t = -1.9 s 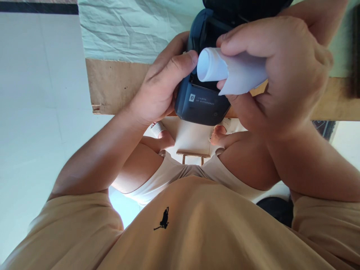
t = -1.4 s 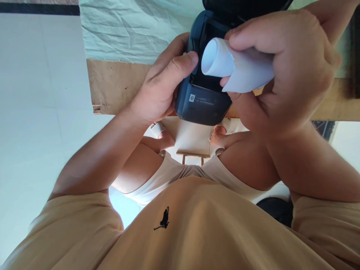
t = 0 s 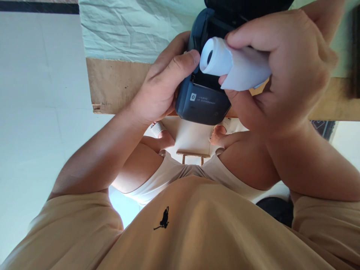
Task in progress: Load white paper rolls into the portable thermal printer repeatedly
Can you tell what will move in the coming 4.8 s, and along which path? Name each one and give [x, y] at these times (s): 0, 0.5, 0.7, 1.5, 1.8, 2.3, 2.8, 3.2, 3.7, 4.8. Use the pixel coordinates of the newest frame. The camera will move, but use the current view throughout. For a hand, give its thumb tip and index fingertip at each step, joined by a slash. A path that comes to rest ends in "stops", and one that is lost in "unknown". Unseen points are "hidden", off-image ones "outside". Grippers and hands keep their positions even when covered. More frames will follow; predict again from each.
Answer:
dark blue portable thermal printer: [208, 78] [209, 78] [209, 78] [209, 82] [210, 81] [210, 81] [212, 80] [211, 77] [212, 75] [219, 59]
white paper roll with narrow core: [235, 64] [236, 64] [235, 64] [236, 67] [237, 67] [236, 67] [237, 67] [236, 64] [239, 60] [218, 69]
left hand: [195, 49]/[215, 49] [197, 51]/[218, 49] [195, 51]/[217, 48] [199, 54]/[220, 54] [200, 54]/[220, 52] [201, 53]/[217, 56] [202, 54]/[217, 55] [207, 51]/[212, 54] [204, 52]/[218, 45] [220, 76]/[208, 6]
right hand: [234, 83]/[226, 44] [235, 83]/[230, 43] [238, 82]/[229, 44] [235, 89]/[229, 52] [234, 85]/[229, 48] [234, 86]/[230, 48] [231, 87]/[227, 53] [229, 82]/[226, 48] [240, 81]/[239, 40] [222, 103]/[215, 92]

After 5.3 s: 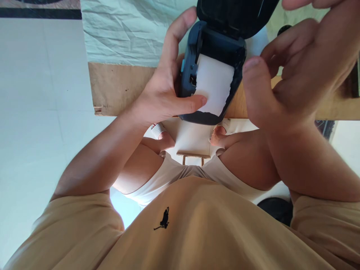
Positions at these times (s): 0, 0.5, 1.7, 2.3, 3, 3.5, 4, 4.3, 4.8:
dark blue portable thermal printer: [213, 69] [214, 67] [214, 61] [211, 59] [213, 62] [215, 64] [208, 70] [206, 75] [204, 79]
white paper roll with narrow core: [214, 78] hidden hidden hidden hidden [208, 82] [211, 76] [209, 84] [213, 89]
left hand: [210, 97]/[210, 12] [207, 91]/[208, 7] [197, 69]/[207, 29] [170, 32]/[221, 46] [176, 34]/[215, 52] [181, 36]/[209, 47] [193, 44]/[210, 54] [195, 51]/[202, 76] [193, 54]/[206, 73]

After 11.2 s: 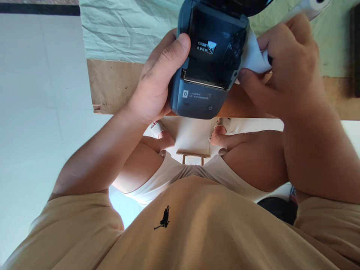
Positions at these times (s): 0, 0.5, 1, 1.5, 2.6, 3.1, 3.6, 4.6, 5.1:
dark blue portable thermal printer: hidden [210, 60] [210, 59] [209, 57] [209, 56] [205, 58] [201, 60] [205, 62] [202, 58]
white paper roll with wide black core: [255, 57] [258, 56] [259, 58] [259, 53] [259, 50] [263, 22] [226, 21] [205, 61] [206, 61]
right hand: [245, 77]/[250, 60] [259, 73]/[252, 44] [246, 73]/[249, 45] [250, 73]/[248, 49] [249, 76]/[254, 24] [249, 62]/[262, 6] [267, 27]/[233, 38] [229, 54]/[218, 37] [210, 92]/[205, 81]

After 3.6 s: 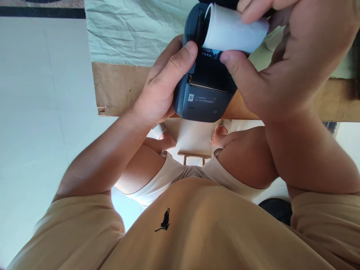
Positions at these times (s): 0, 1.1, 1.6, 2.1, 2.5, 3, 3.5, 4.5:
dark blue portable thermal printer: [209, 66] [213, 68] [210, 65] [216, 62] [230, 56] [226, 55] [223, 57] [229, 48]
white paper roll with wide black core: [235, 30] [212, 67] [214, 68] [220, 69] hidden hidden hidden hidden
left hand: [195, 39]/[207, 53] [198, 44]/[206, 59] [206, 63]/[217, 10] [210, 86]/[219, 3] [221, 82]/[228, 4] [216, 58]/[224, 33] [209, 58]/[223, 31] [213, 60]/[222, 7]
right hand: [274, 38]/[240, 46] [236, 62]/[225, 44] [217, 97]/[212, 86] [265, 52]/[274, 16] [260, 72]/[262, 21] [234, 90]/[247, 11] [244, 76]/[251, 7] [241, 87]/[256, 6]

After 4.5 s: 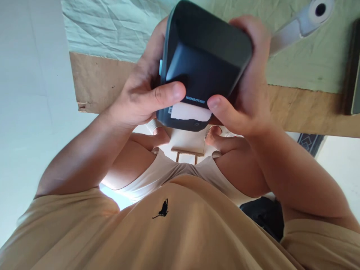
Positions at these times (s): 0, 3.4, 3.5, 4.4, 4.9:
dark blue portable thermal printer: [201, 66] [200, 76] stops
white paper roll with narrow core: [299, 27] [299, 27] [299, 27] [299, 33] [271, 62]
left hand: [178, 81]/[194, 18] [176, 56]/[199, 59] [175, 55]/[198, 58] [177, 56]/[202, 51] [175, 57]/[199, 58]

